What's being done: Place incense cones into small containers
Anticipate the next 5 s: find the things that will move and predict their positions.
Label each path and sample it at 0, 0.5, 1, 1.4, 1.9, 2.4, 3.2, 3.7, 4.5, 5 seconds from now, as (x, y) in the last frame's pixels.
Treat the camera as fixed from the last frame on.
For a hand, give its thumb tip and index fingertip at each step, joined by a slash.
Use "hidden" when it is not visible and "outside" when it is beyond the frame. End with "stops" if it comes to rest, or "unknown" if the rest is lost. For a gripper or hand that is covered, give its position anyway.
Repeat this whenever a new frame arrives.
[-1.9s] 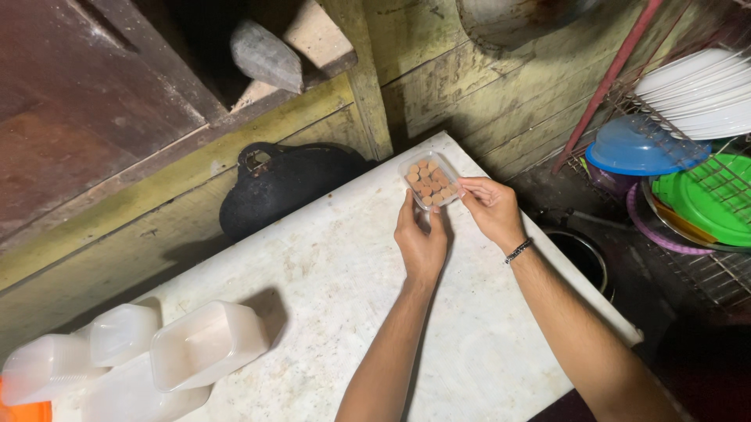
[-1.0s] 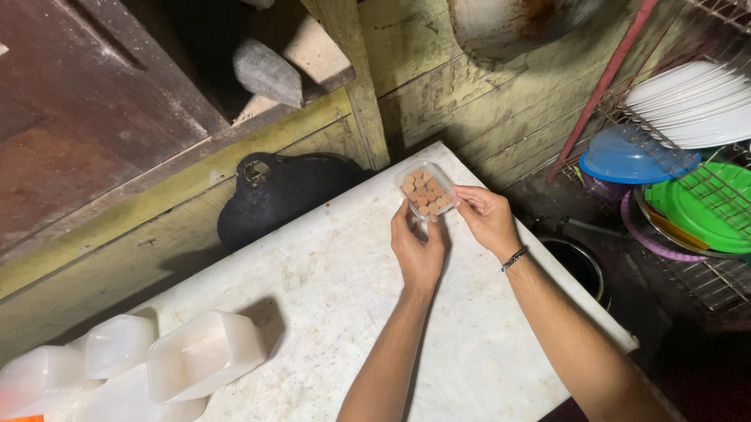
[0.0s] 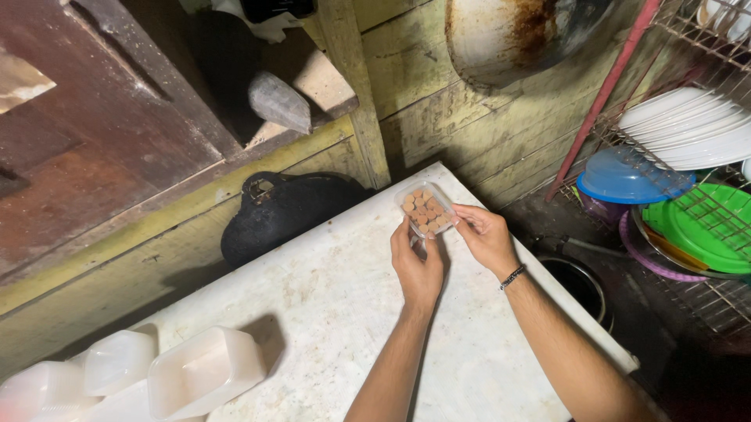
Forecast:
small clear rectangular plastic container: (195, 372) (195, 372) (195, 372) (195, 372) (195, 372) (183, 375) (178, 375) (188, 386) outside outside
left hand: (428, 235)/(405, 217) (429, 234)/(403, 218) (420, 239)/(395, 228) outside/(311, 399) outside outside/(85, 396) outside/(70, 394) outside outside outside
right hand: (452, 220)/(452, 204) (449, 219)/(451, 202) (472, 209)/(474, 195) (442, 239)/(453, 227) (196, 409)/(160, 365) (184, 417)/(150, 361) (175, 415)/(147, 361) outside/(140, 387) outside outside

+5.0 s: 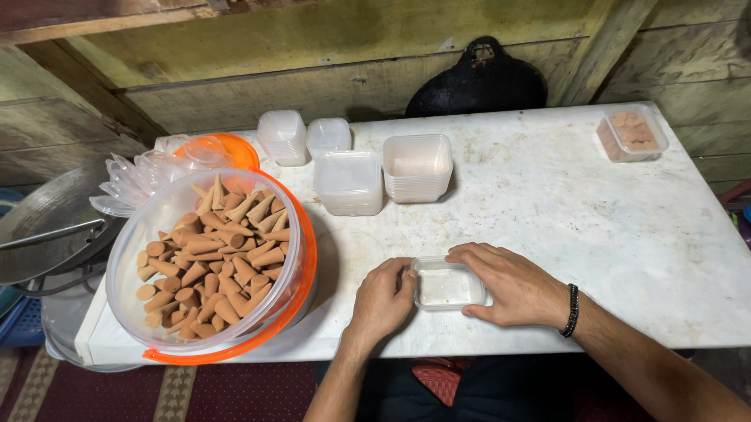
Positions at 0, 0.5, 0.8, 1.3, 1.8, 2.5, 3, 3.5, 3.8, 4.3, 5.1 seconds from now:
brown incense cone: hidden hidden hidden hidden hidden (259, 239) (450, 258) (435, 260) (438, 261) (424, 264) (404, 269)
left hand: (410, 272)/(413, 263) (397, 281)/(395, 255) (303, 324)/(306, 290) (197, 240)/(197, 219) (183, 225)/(194, 215) (226, 243)/(235, 225) (433, 279)/(432, 246) (434, 273)/(433, 249) (438, 276)/(430, 256) (420, 325)/(413, 247) (422, 317)/(397, 236)
right hand: (470, 310)/(447, 262) (435, 289)/(424, 245) (348, 241)/(333, 227) (236, 192)/(219, 183) (238, 226)/(226, 219) (285, 249)/(272, 231) (458, 268)/(443, 252) (455, 281)/(450, 257) (458, 271)/(450, 259) (434, 282)/(432, 280) (422, 277)/(424, 275)

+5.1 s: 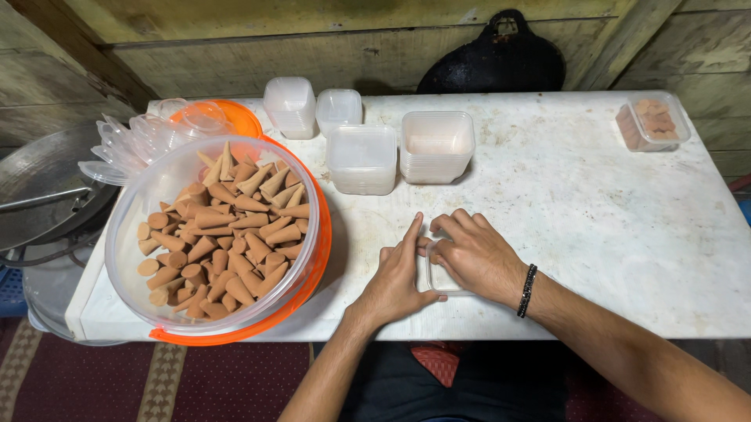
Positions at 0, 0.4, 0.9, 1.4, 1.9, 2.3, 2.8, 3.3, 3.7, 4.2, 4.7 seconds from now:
brown incense cone: hidden hidden hidden hidden hidden hidden hidden hidden hidden (398, 243) (469, 259)
left hand: (441, 299)/(418, 216) (442, 301)/(418, 216) (443, 301)/(417, 217) (443, 300)/(418, 216) (429, 324)/(423, 238) (263, 295)/(270, 273) (170, 216)/(176, 206) (207, 181)/(215, 177) (194, 183)/(206, 175) (368, 249)/(369, 247) (457, 294)/(457, 234)
right hand: (441, 259)/(442, 257) (443, 259)/(441, 254) (436, 259)/(443, 257) (435, 259)/(442, 256) (444, 253)/(445, 240) (308, 202)/(293, 188) (227, 176)/(199, 170) (235, 176)/(208, 170) (240, 178)/(217, 164) (409, 257)/(404, 234) (485, 265)/(479, 258)

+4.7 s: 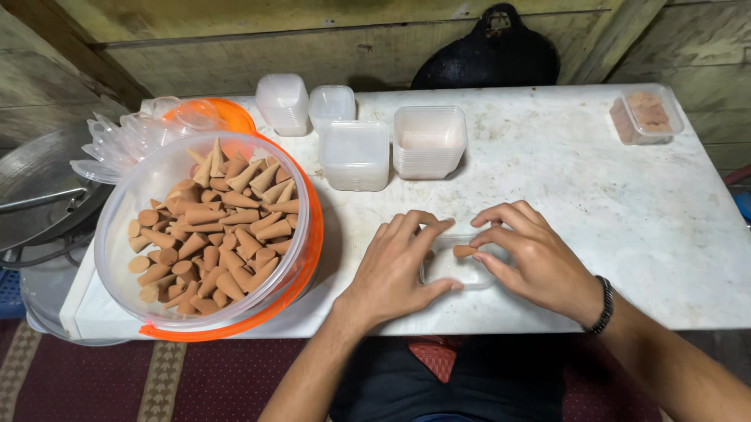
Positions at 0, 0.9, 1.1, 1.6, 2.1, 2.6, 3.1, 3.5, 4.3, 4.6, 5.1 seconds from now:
brown incense cone: (465, 251) (441, 251) (441, 251) (448, 256) (441, 253) stops
left hand: (452, 285)/(451, 225) (433, 293)/(425, 216) (432, 293)/(424, 215) (431, 294)/(424, 215) (431, 292)/(424, 215) (432, 293)/(425, 216) (417, 305)/(421, 230) (271, 294)/(262, 254) (206, 179)/(227, 159) (230, 193)/(228, 166) (200, 201)/(189, 164)
right hand: (480, 256)/(474, 250) (454, 255)/(450, 250) (456, 254)/(450, 249) (460, 253)/(458, 252) (446, 252)/(451, 249) (451, 253)/(454, 246) (448, 250)/(448, 236) (288, 200)/(275, 193) (251, 160)/(223, 153) (253, 161)/(225, 153) (254, 163)/(233, 152)

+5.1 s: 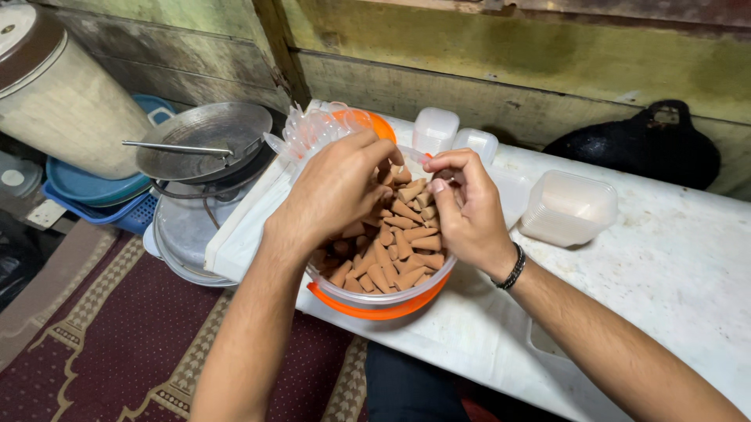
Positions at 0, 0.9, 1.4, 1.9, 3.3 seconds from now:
brown incense cone: hidden (590, 317) (572, 321) stops
left hand: (384, 196)/(391, 165) (591, 329)/(593, 310) (553, 372)/(553, 277) (547, 357)/(552, 280) (548, 361)/(552, 281)
right hand: (441, 180)/(432, 166) (598, 330)/(597, 314) (588, 329)/(585, 327) (580, 326)/(580, 326) (586, 330)/(582, 324)

